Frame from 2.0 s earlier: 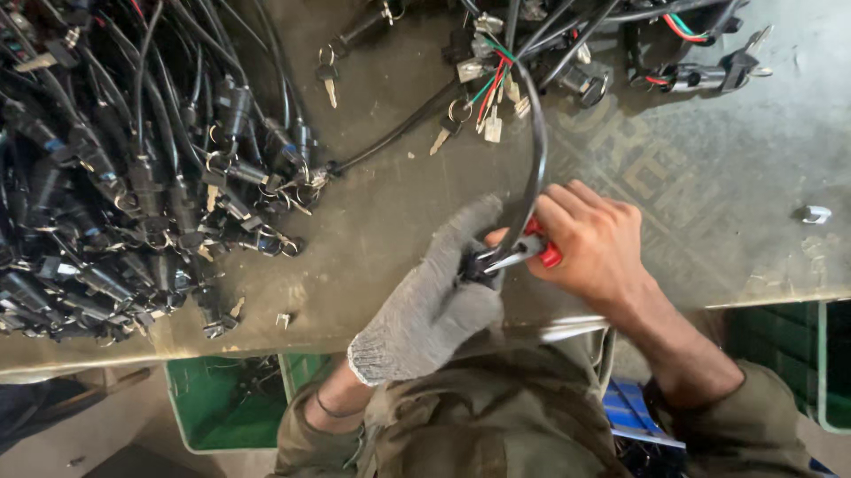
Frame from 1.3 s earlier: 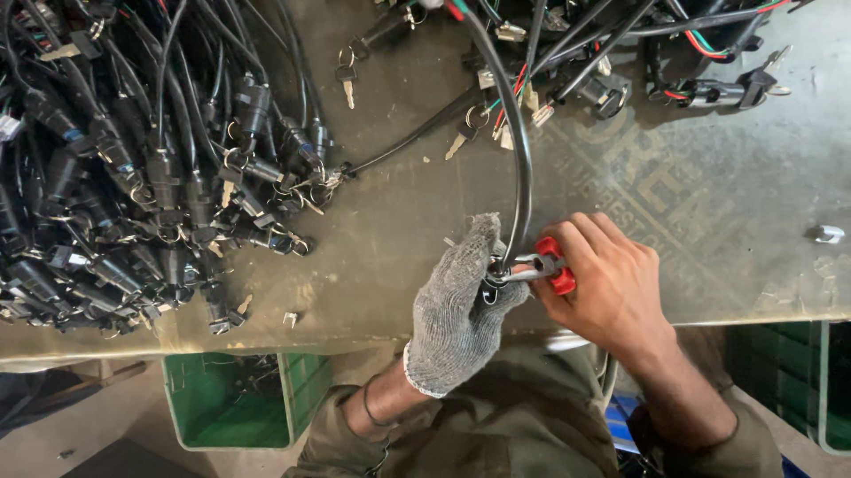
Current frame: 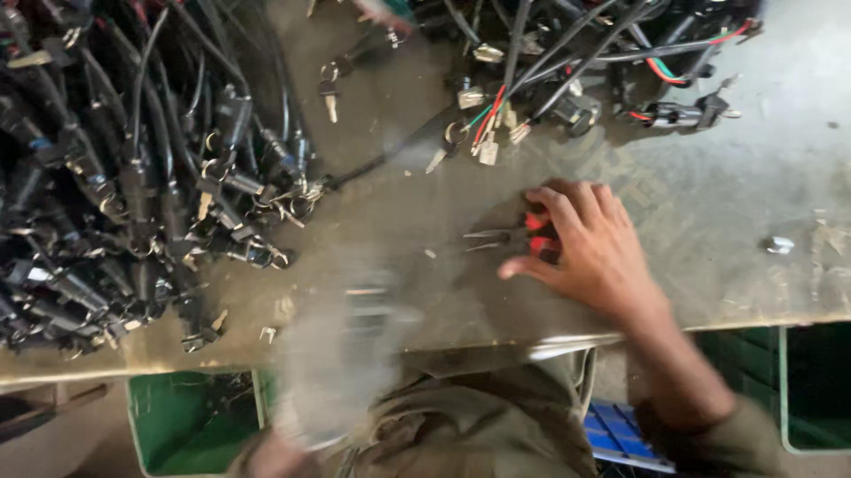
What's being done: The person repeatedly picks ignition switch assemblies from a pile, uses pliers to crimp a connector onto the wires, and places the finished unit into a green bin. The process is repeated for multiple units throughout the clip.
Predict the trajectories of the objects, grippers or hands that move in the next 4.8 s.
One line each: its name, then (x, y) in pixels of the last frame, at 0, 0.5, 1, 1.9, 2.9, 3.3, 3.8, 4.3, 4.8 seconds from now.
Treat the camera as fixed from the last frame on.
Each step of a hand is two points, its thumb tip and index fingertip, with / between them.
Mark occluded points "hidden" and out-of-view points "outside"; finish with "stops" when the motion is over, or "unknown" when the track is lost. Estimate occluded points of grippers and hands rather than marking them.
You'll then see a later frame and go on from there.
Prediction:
red-handled needle-nose pliers: (535, 236) (549, 220) stops
black ignition switch with cable: hidden hidden (709, 119) (459, 256) (459, 238) (465, 274) (486, 273) (510, 256) (487, 332)
left hand: (413, 292)/(394, 249) (467, 270)/(450, 205) (524, 266)/(529, 226) (445, 286)/(463, 272) (448, 267)/(463, 238) (481, 300)/(452, 242) (505, 293)/(491, 267) (520, 291)/(523, 254) (504, 349)/(517, 322)

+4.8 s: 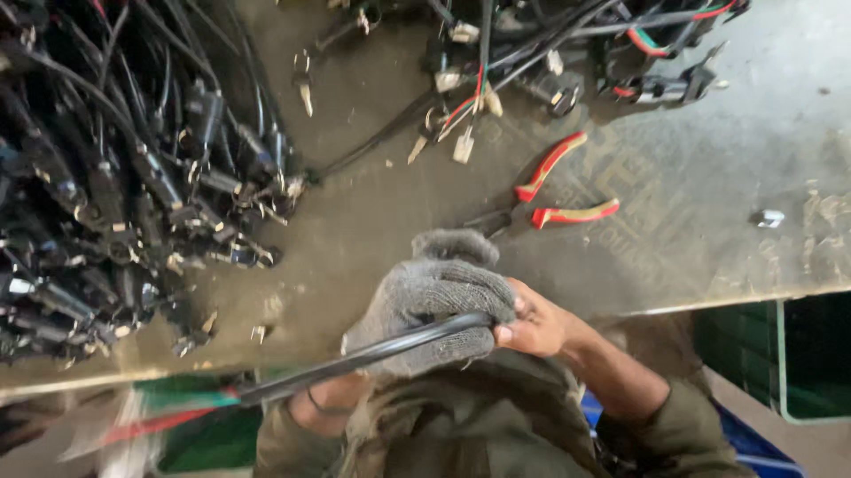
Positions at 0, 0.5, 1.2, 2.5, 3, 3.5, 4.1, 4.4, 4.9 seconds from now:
red-handled needle-nose pliers: (536, 206) (536, 206) (507, 253) (482, 273) (497, 280) (499, 210) (499, 210) (499, 210) (566, 194)
black ignition switch with cable: (472, 321) (428, 214) (490, 267) (471, 244) (470, 287) (177, 255) hidden hidden hidden
black ignition switch with cable: hidden hidden hidden hidden hidden hidden (638, 128) (481, 236) (428, 255)
left hand: (486, 340)/(498, 311) (443, 249)/(446, 196) (459, 287)/(479, 234) (447, 273)/(438, 214) (462, 324)/(467, 246) (238, 238)/(161, 177) (542, 269)/(495, 160) (505, 288)/(472, 208) (439, 289)/(419, 239)
right hand: (496, 336)/(454, 290) (487, 276)/(503, 202) (488, 256)/(502, 234) (475, 276)/(484, 242) (475, 275)/(483, 244) (545, 157)/(555, 92) (696, 5)/(698, 7) (438, 177)/(451, 139) (539, 216)/(548, 193)

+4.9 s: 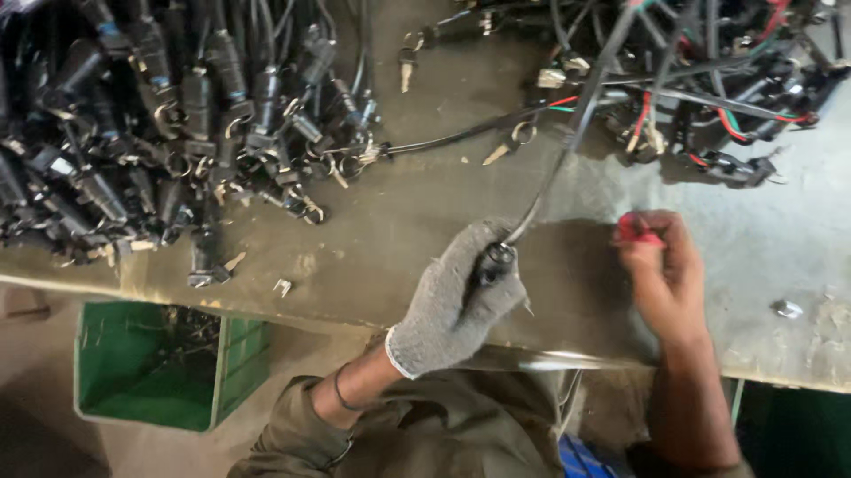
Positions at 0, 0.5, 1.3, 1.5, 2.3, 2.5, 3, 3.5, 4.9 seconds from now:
red-handled needle-nose pliers: (637, 234) (574, 275) (592, 221) stops
black ignition switch with cable: (503, 252) (541, 255) (188, 60) stops
black ignition switch with cable: hidden hidden hidden outside (550, 259) (543, 258) (541, 260) (543, 262) (548, 280)
left hand: (513, 286)/(508, 234) (534, 288)/(536, 226) (484, 233)/(481, 176) (524, 239)/(508, 171) (524, 283)/(545, 240) (526, 277)/(531, 210) (524, 281)/(538, 237) (524, 281)/(535, 240) (541, 304)/(548, 255)
right hand: (607, 247)/(617, 229) (558, 276)/(577, 263) outside outside (618, 264)/(615, 242) (614, 278)/(613, 259) (609, 287)/(607, 266) (594, 285)/(597, 263) (552, 282)/(569, 277)

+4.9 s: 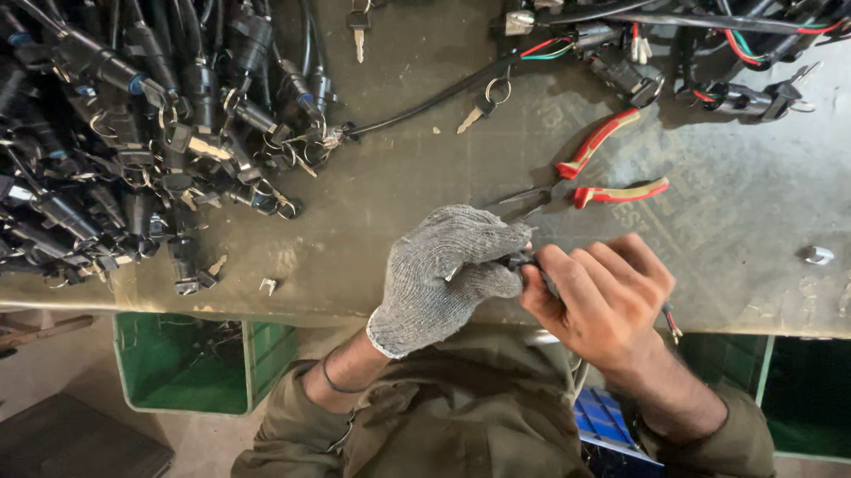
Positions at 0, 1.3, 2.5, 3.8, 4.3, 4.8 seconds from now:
black ignition switch with cable: (521, 262) (539, 303) (488, 254) (475, 248) (481, 271) (485, 258)
left hand: (516, 289)/(516, 236) (495, 328)/(465, 308) (500, 277)/(477, 238) (478, 263)/(466, 230) (496, 279)/(484, 255) (488, 278)/(485, 245)
right hand: (528, 262)/(545, 256) (691, 278)/(723, 242) (519, 261)/(513, 227) (496, 260)/(495, 224) (501, 264)/(498, 234) (499, 266)/(498, 234)

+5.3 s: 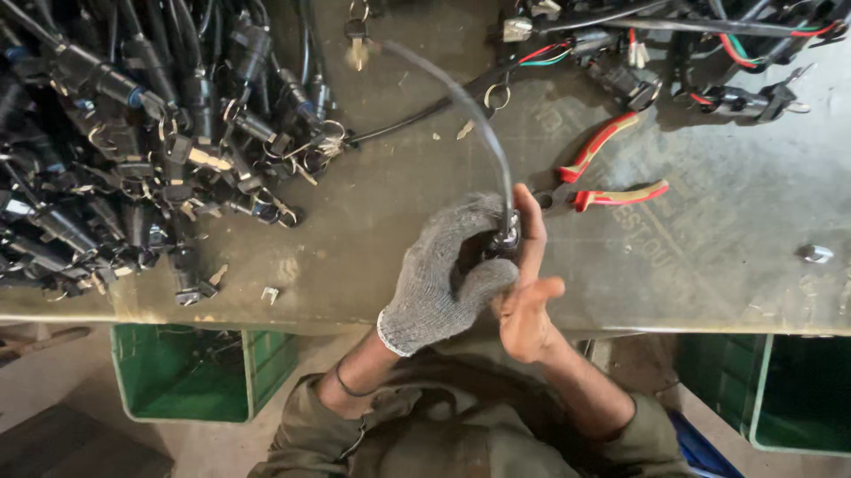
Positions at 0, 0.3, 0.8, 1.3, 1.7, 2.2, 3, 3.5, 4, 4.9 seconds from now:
red-handled needle-nose pliers: (577, 187) (577, 187) (615, 237) (541, 266) (551, 258) (550, 263) (570, 221) (564, 191) stops
black ignition switch with cable: (508, 228) (453, 225) (455, 231) (465, 243) (469, 245) (474, 251) (458, 238) (483, 256) (484, 259) (468, 257)
left hand: (505, 267)/(492, 217) (444, 242)/(448, 216) (431, 240)/(451, 236) (449, 251)/(453, 238) (451, 254)/(454, 241) (464, 261)/(459, 246) (430, 242)/(443, 221) (461, 255)/(469, 225) (474, 277)/(475, 243) (461, 270)/(467, 236)
right hand: (558, 290)/(527, 196) (510, 258)/(560, 159) (559, 255)/(559, 252) (526, 264)/(542, 249) (529, 264)/(549, 242) (542, 268)/(553, 247) (545, 213)/(580, 196) (494, 269)/(501, 257) (491, 271)/(497, 266) (484, 274)/(488, 268)

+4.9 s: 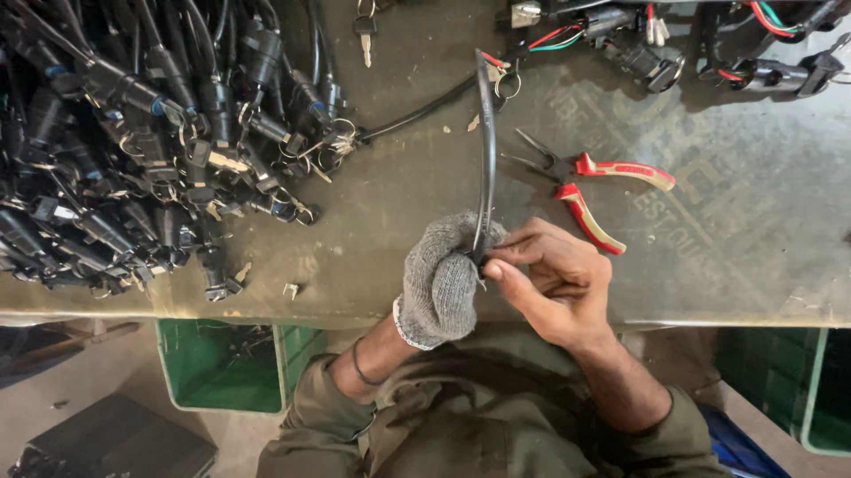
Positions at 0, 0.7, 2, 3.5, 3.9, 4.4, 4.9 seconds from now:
red-handled needle-nose pliers: (580, 179) (580, 179) (580, 179) (547, 247) (526, 249) (544, 258) (537, 260)
black ignition switch with cable: (479, 250) (490, 256) (483, 267) (501, 273) (492, 254) (517, 261) (522, 240)
left hand: (473, 263)/(478, 229) (492, 269)/(494, 239) (488, 319)/(476, 213) (486, 287)/(478, 219) (499, 288)/(478, 229) (490, 285)/(499, 226) (486, 260)/(498, 214)
right hand: (495, 266)/(499, 261) (501, 267)/(500, 263) (493, 279)/(494, 262) (512, 242)/(530, 223) (520, 261)/(515, 231) (536, 264)/(534, 237) (519, 266)/(533, 240)

